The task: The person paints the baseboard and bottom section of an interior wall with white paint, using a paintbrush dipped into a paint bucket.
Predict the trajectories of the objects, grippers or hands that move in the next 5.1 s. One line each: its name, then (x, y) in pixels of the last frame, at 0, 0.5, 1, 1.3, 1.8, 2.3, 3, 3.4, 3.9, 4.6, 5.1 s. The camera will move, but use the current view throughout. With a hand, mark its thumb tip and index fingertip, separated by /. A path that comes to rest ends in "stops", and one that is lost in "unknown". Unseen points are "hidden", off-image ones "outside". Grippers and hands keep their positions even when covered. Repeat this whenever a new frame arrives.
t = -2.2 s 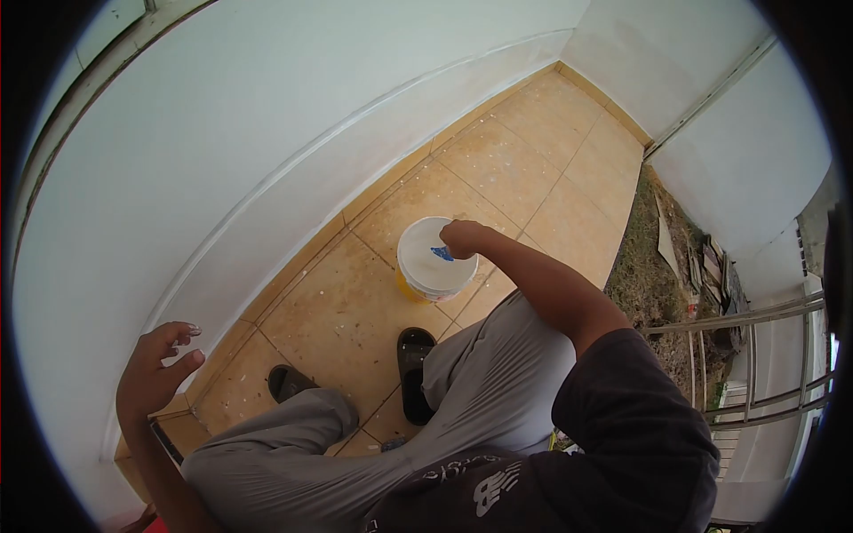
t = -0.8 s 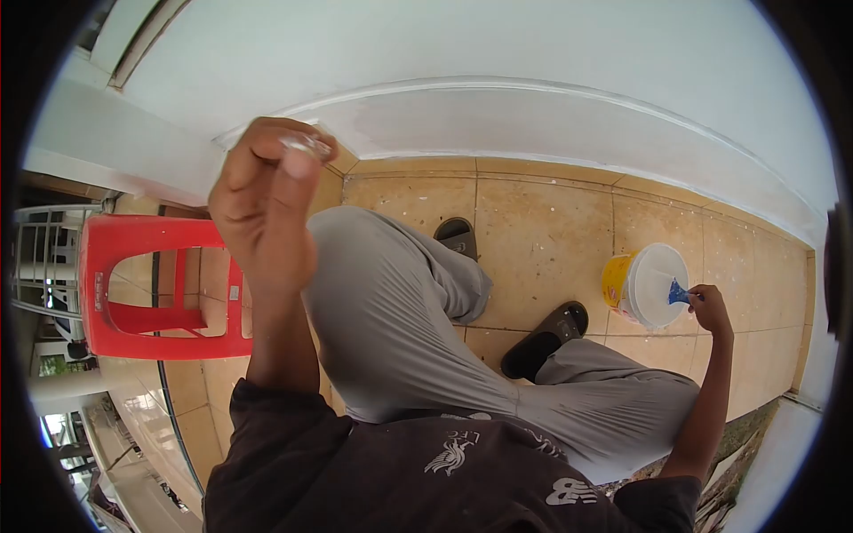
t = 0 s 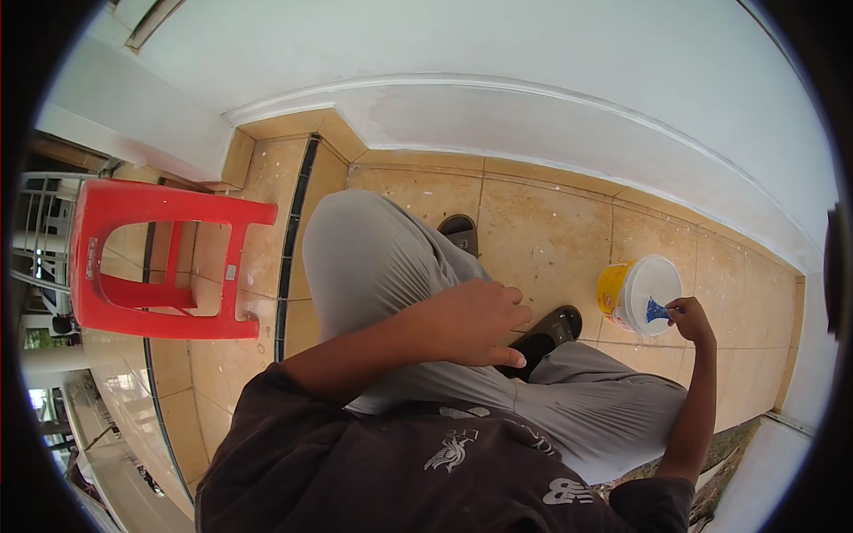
blue-handled paintbrush: (656, 310) (654, 309) (653, 310) (658, 307) (682, 328) (679, 344) (688, 357) (708, 297) (450, 78) (334, 69) (365, 141)
right hand: (670, 312)/(668, 310) (669, 312)/(667, 308) (669, 314)/(666, 310) (672, 308)/(670, 308) (699, 340)/(691, 337) (690, 357)/(685, 355) (699, 366)/(697, 367) (719, 315)/(711, 316) (522, 118)/(510, 110) (374, 52)/(371, 54) (390, 162)/(395, 148)

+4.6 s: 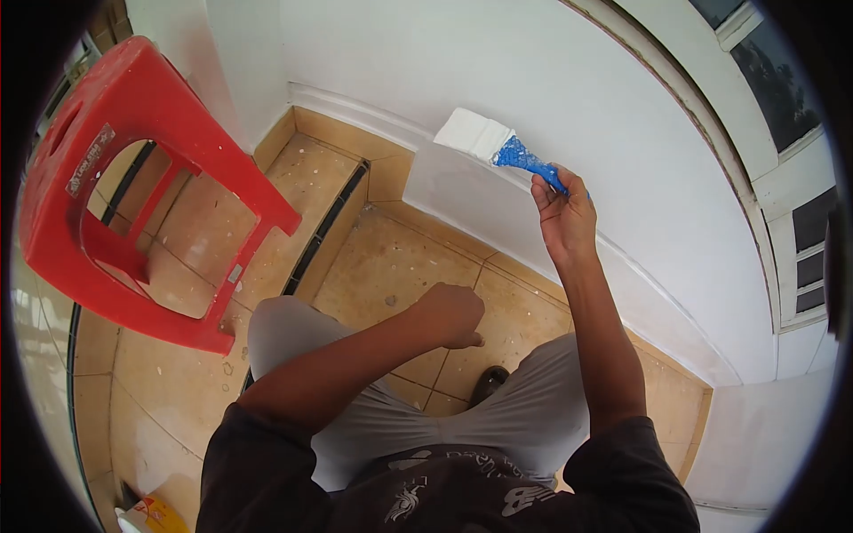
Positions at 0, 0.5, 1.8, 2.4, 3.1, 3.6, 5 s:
blue-handled paintbrush: (510, 152) (458, 212) (427, 187) (460, 213) (482, 228) (420, 204) (425, 199)
left hand: (474, 351)/(456, 329) (449, 320)/(425, 302) (446, 303)/(417, 290) stops
right hand: (560, 172)/(549, 166) (481, 245)/(482, 232) (423, 218)/(428, 208) (446, 239)/(450, 231) (457, 248)/(468, 241) (413, 232)/(420, 222) (428, 224)/(430, 213)

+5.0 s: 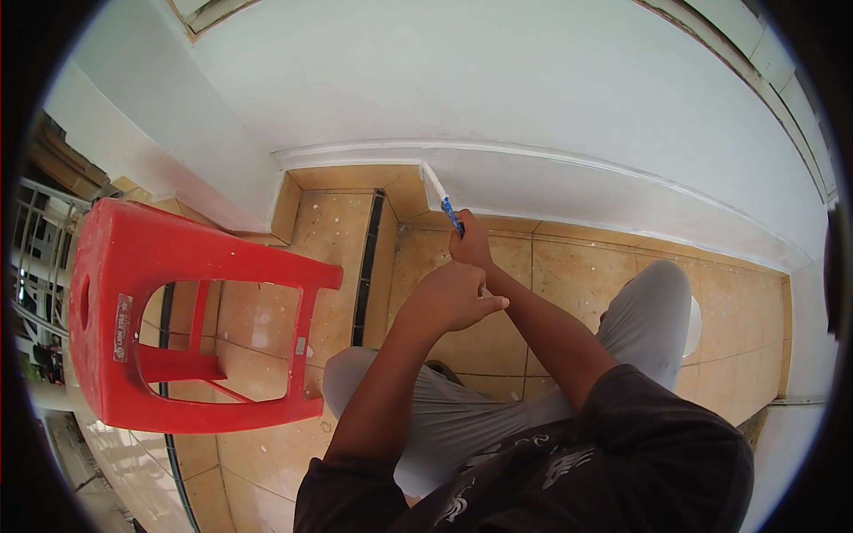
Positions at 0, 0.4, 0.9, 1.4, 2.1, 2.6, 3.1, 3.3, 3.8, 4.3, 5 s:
blue-handled paintbrush: (446, 205) (452, 215) (450, 215) (451, 220) (470, 222) (461, 222) (463, 221) (484, 225) (475, 221) (504, 222) (462, 234)
left hand: (504, 305)/(474, 301) (521, 328)/(492, 320) (535, 332)/(518, 316) (520, 314)/(497, 301) (522, 317)/(500, 305) (519, 312)/(495, 301) (517, 309)/(495, 297) (518, 313)/(494, 299) (529, 317)/(504, 303) (526, 316)/(503, 294) (531, 316)/(508, 297)
right hand: (459, 228)/(457, 217) (462, 241)/(460, 230) (457, 236)/(456, 226) (460, 242)/(459, 234) (472, 245)/(473, 237) (463, 243)/(464, 234) (467, 243)/(466, 238) (485, 246)/(487, 239) (464, 243)/(472, 236) (506, 245)/(508, 235) (473, 256)/(473, 247)

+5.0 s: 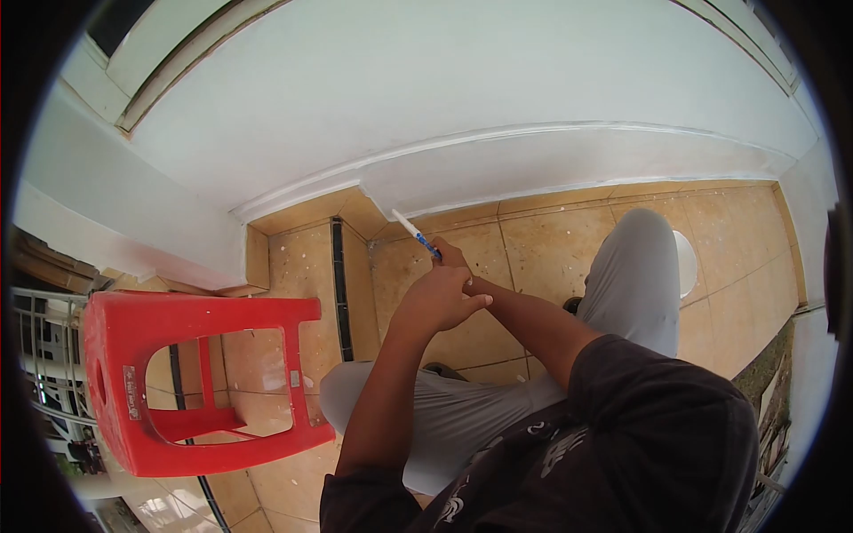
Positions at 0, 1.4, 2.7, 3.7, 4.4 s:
blue-handled paintbrush: (420, 237) (473, 192) (393, 245) (717, 239) (681, 267)
right hand: (436, 254)/(433, 246) (460, 218)/(468, 210) (410, 262)/(405, 250) (734, 242)/(733, 239) (690, 261)/(690, 261)

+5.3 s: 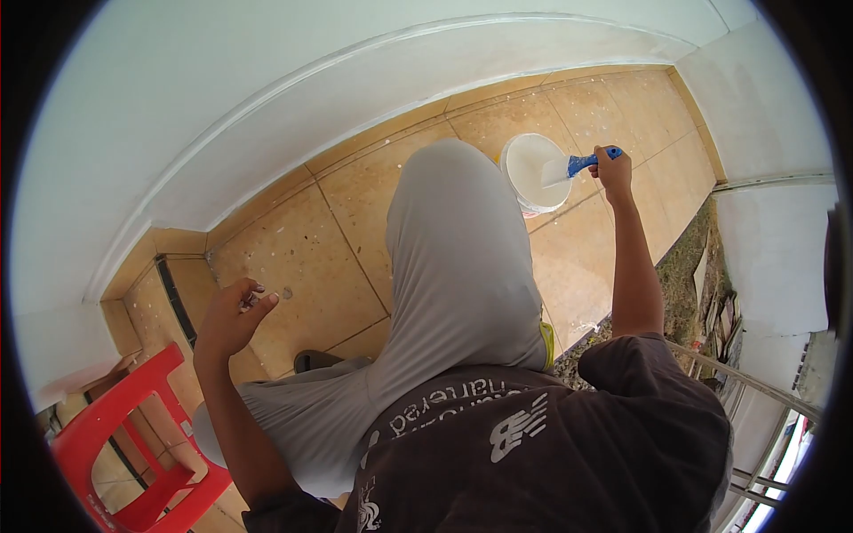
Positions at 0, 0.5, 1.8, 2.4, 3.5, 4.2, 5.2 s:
blue-handled paintbrush: (576, 164) (573, 169) (596, 178) (583, 206) (89, 253) (115, 304) (99, 315)
left hand: (274, 299)/(258, 294) (274, 299)/(257, 294) (271, 299)/(257, 294) (279, 298)/(262, 293) (112, 291)/(132, 259) (121, 298)/(128, 291) (101, 318)/(109, 309)
right hand: (596, 147)/(595, 155) (593, 150)/(592, 160) (620, 167)/(620, 172) (605, 214)/(601, 217) (113, 227)/(114, 228) (172, 265)/(179, 268) (206, 210)/(215, 213)

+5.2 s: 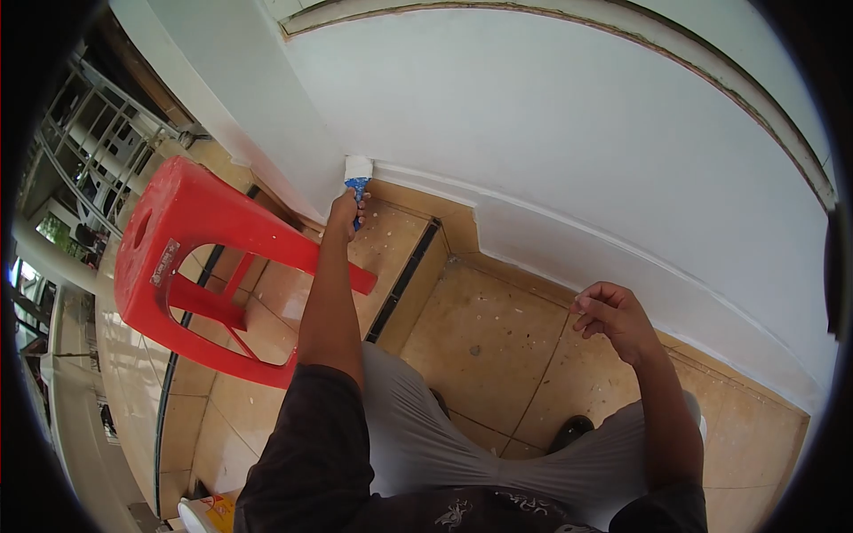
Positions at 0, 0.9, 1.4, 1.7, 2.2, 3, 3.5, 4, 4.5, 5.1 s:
blue-handled paintbrush: (356, 185) (417, 196) (458, 209) (476, 215) (515, 234) (398, 221) (354, 191) (369, 181) (387, 185) (414, 191)
left hand: (352, 188)/(369, 196) (414, 196)/(431, 208) (456, 210)/(476, 223) (473, 217)/(493, 231) (512, 234)/(530, 252) (391, 226)/(399, 248) (361, 203)/(357, 208) (379, 195)/(376, 201) (396, 199)/(391, 207) (424, 205)/(419, 215)
right hand: (584, 299)/(582, 305) (630, 322)/(626, 327) stops

